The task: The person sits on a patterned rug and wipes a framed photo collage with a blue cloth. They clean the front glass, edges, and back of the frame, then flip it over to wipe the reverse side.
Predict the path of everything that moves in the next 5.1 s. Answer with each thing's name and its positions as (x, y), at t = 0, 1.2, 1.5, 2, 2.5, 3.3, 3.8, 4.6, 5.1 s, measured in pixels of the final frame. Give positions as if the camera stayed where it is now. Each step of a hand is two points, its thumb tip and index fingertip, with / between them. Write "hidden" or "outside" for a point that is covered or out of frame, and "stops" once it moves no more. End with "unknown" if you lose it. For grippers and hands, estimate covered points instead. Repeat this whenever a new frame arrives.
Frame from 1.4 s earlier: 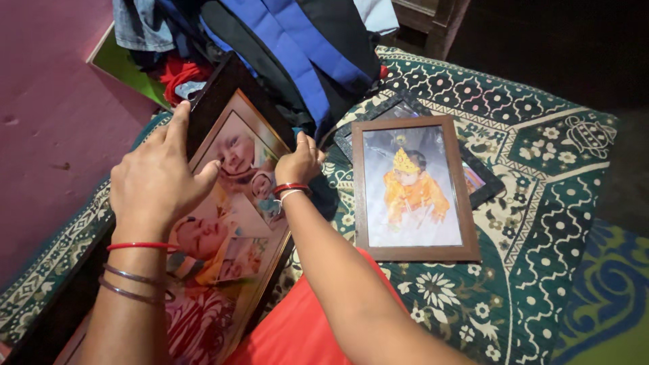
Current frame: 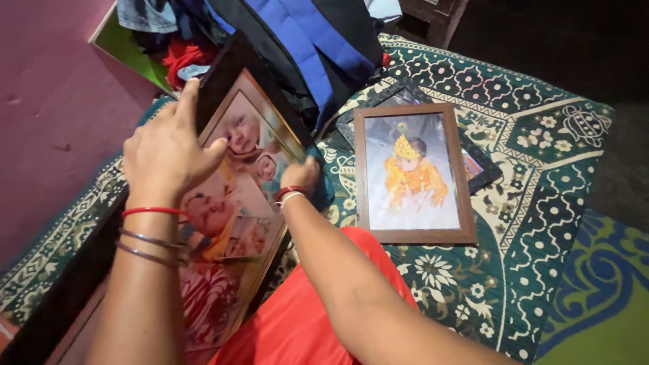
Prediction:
large dark-framed baby photo collage: (203, 238) (202, 248) (201, 249) (199, 255) (194, 275) (147, 328) (134, 356) (139, 284) (164, 218)
dark blue wiping cloth: (318, 180) (312, 193) (316, 182) (307, 194) (294, 202) (121, 308) (127, 342) outside outside
left hand: (223, 145)/(190, 79) (220, 146)/(191, 83) (221, 148)/(191, 82) (229, 149)/(199, 83) (223, 180)/(174, 122) (129, 313)/(74, 263) (84, 336)/(67, 300) outside outside
right hand: (302, 164)/(308, 153) (295, 175)/(299, 167) (308, 171)/(313, 164) (295, 194)/(299, 191) (281, 202)/(280, 202) (138, 253)/(88, 258) (25, 231)/(29, 245) (11, 341)/(15, 272) outside/(40, 218)

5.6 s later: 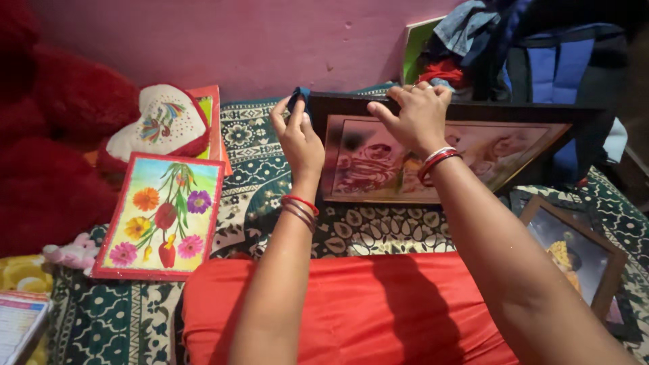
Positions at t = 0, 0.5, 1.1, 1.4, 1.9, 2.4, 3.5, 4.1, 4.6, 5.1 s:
large dark-framed baby photo collage: (451, 154) (412, 150) (381, 137) (390, 134) (395, 139) (404, 139) stops
dark blue wiping cloth: (299, 106) (283, 190) (270, 205) (282, 193) (280, 213) (283, 211) (307, 169) (310, 157) (314, 149) (302, 214)
left hand: (304, 115)/(302, 99) (297, 151)/(297, 132) (293, 182)/(286, 161) (301, 154)/(294, 131) (298, 202)/(293, 189) (302, 192)/(297, 176) (304, 171)/(312, 164) (304, 164)/(310, 158) (306, 156)/(312, 149) (306, 212)/(309, 210)
right hand: (370, 106)/(391, 96) (338, 121)/(340, 85) (329, 107)/(324, 68) stops

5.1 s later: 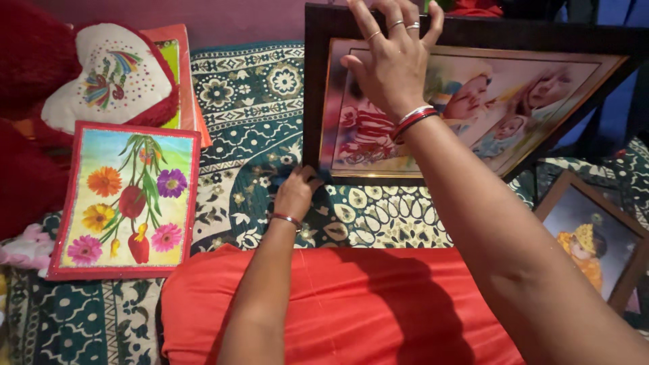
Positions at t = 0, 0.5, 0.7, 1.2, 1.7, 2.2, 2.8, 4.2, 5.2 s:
large dark-framed baby photo collage: (458, 106) (483, 123) (490, 140) (529, 104) (462, 108) (408, 135) (383, 181) (405, 186) (377, 174)
dark blue wiping cloth: (312, 188) (292, 194) (287, 201) (299, 202) (260, 200) (252, 99) (264, 158) (446, 155) (405, 180)
left hand: (317, 185)/(320, 182) (309, 197)/(317, 194) (304, 210)/(310, 200) (284, 184)/(275, 171) (253, 135)/(231, 123) (337, 41)/(316, 14) (326, 116)/(310, 100) (438, 106)/(426, 101) (301, 155)/(280, 130)
right hand: (351, 60)/(356, 3) (359, 64)/(370, 18) (370, 81)/(388, 43) outside outside/(641, 107) (537, 188)/(511, 179) (455, 165)/(459, 174) (484, 133)/(475, 127) (358, 140)/(355, 126)

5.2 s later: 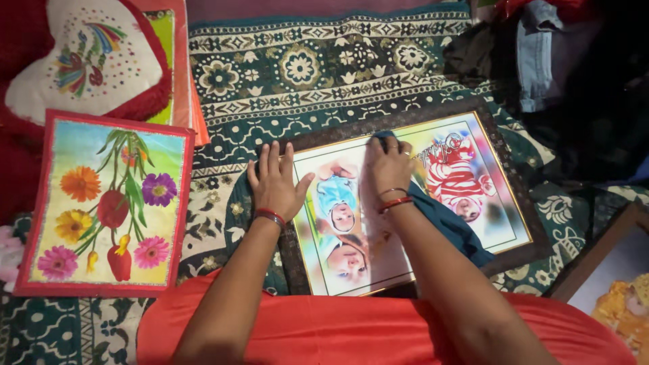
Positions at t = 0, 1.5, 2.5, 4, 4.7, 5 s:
dark blue wiping cloth: (426, 203) (399, 201) (415, 200) (386, 197) (387, 192) (380, 193)
left hand: (312, 175)/(288, 145) (309, 170)/(301, 144) stops
right hand: (375, 154)/(372, 138) (322, 168)/(317, 147) (366, 146)/(357, 127) (396, 188)/(393, 166) (410, 142)/(404, 136) (401, 143)/(401, 133)

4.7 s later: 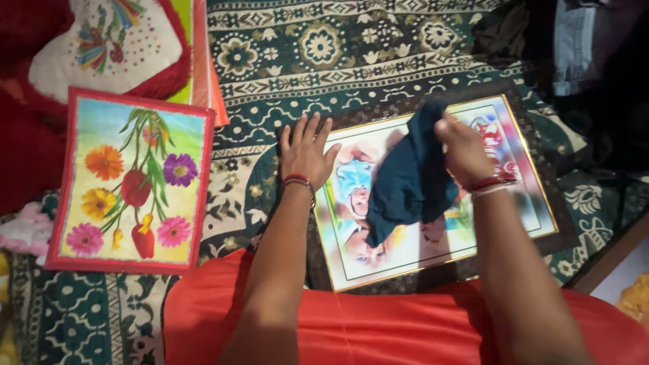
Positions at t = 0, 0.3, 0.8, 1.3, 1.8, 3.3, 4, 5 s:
large dark-framed baby photo collage: (418, 189) (427, 190) (424, 194) (432, 197) (424, 190) (426, 185) (430, 185) (423, 185)
dark blue wiping cloth: (414, 174) (404, 175) (392, 189) (402, 153) (410, 148) (368, 161) (385, 150) (386, 156)
left hand: (339, 145)/(329, 119) (341, 146)/(331, 120) (340, 148)/(331, 120) (339, 151)/(324, 120) (319, 141)/(296, 121) (297, 178)/(282, 122) (302, 183)/(289, 121) (336, 160)/(338, 104)
right hand: (443, 123)/(437, 116) (430, 124)/(431, 114) (386, 134)/(377, 118) (353, 139)/(344, 125) (380, 127)/(373, 108) (309, 145)/(304, 134) (361, 136)/(354, 116) (364, 155)/(373, 115)

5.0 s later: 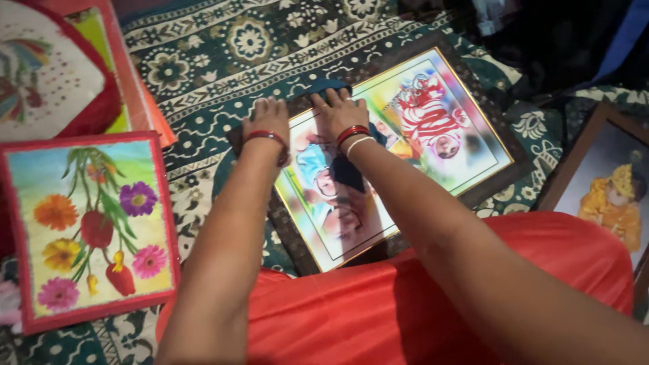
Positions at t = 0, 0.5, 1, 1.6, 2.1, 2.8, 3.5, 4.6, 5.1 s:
large dark-framed baby photo collage: (380, 157) (375, 159) (371, 169) stops
dark blue wiping cloth: (340, 137) (351, 133) (367, 136) (382, 123) (392, 116) (409, 116) (409, 123) (406, 53) (493, 27)
left hand: (290, 153)/(279, 96) (319, 132)/(310, 89) (322, 115)/(319, 95) (328, 132)/(339, 96) (330, 139)/(342, 96) (334, 142)/(344, 95) (332, 143)/(344, 97) (334, 135)/(348, 96) (334, 144)/(347, 98)
right hand: (318, 141)/(317, 99) (343, 98)/(338, 83) (356, 113)/(349, 94) (383, 89)/(378, 66) (393, 82)/(387, 64) (420, 79)/(403, 63) (430, 126)/(435, 95) (391, 60)/(418, 47) outside

